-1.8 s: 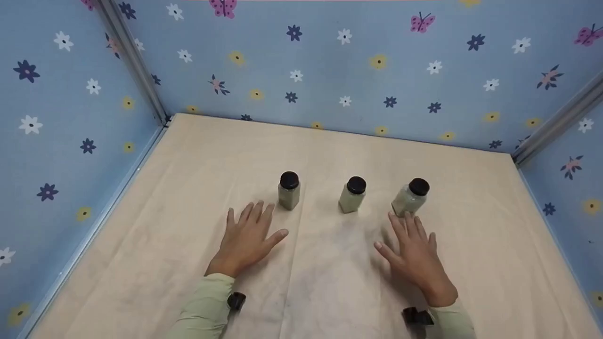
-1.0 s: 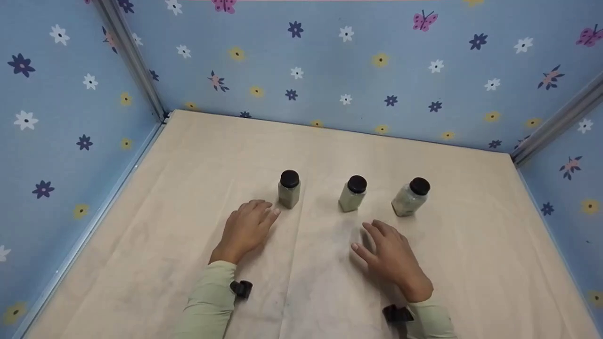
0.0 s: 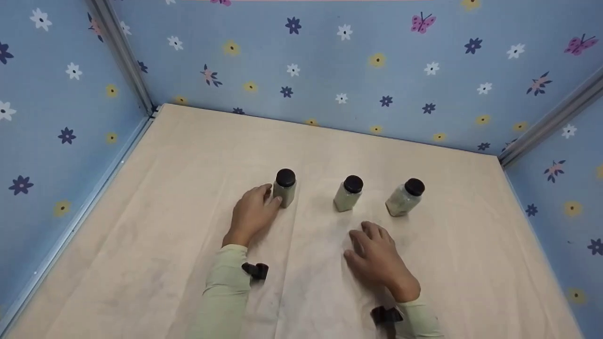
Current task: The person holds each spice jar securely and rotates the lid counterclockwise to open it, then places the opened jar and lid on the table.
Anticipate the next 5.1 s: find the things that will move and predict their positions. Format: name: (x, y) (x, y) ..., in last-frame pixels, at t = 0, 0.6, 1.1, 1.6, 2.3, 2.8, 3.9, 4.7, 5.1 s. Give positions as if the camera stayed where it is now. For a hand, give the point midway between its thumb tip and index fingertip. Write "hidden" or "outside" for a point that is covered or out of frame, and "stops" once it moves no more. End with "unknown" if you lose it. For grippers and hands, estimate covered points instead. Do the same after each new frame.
right hand: (342, 238) (340, 234) (312, 211) (298, 190) (291, 179) (282, 177) (278, 174) stops

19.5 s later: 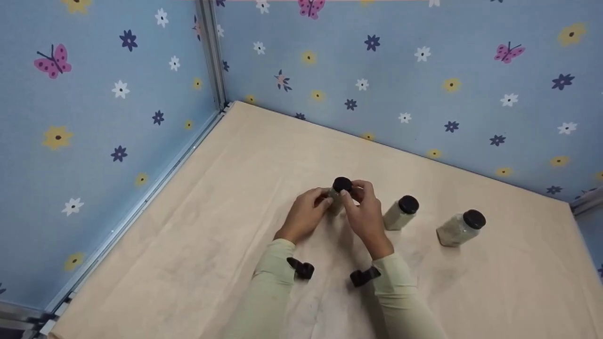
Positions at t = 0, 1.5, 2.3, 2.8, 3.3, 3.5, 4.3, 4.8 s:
black spice jar lid: (342, 186) (343, 184) (351, 191) (356, 203) (355, 213) (354, 215) (354, 220) (347, 224)
right hand: (340, 182) (335, 180) (343, 185) (348, 197) (344, 207) (344, 211) (345, 213) (334, 219)

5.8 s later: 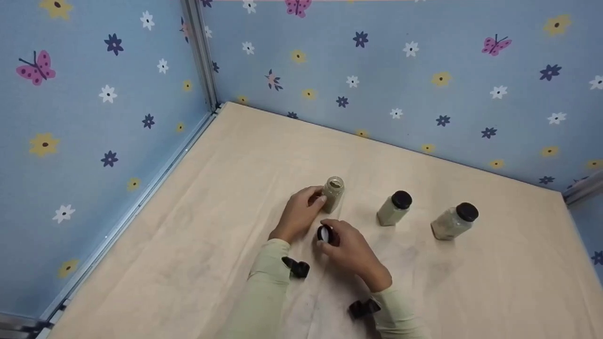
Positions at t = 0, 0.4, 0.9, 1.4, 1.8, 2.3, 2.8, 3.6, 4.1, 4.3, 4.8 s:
black spice jar lid: (325, 234) (320, 240) (319, 240) stops
left hand: (320, 188) (320, 188) (320, 188) (318, 188) (312, 186) (315, 194) (324, 200) (338, 208) (353, 215) (358, 215) (373, 215)
right hand: (314, 228) (308, 234) (305, 234) (304, 235) (313, 229) (341, 220) (373, 207) (395, 203) (400, 200) stops

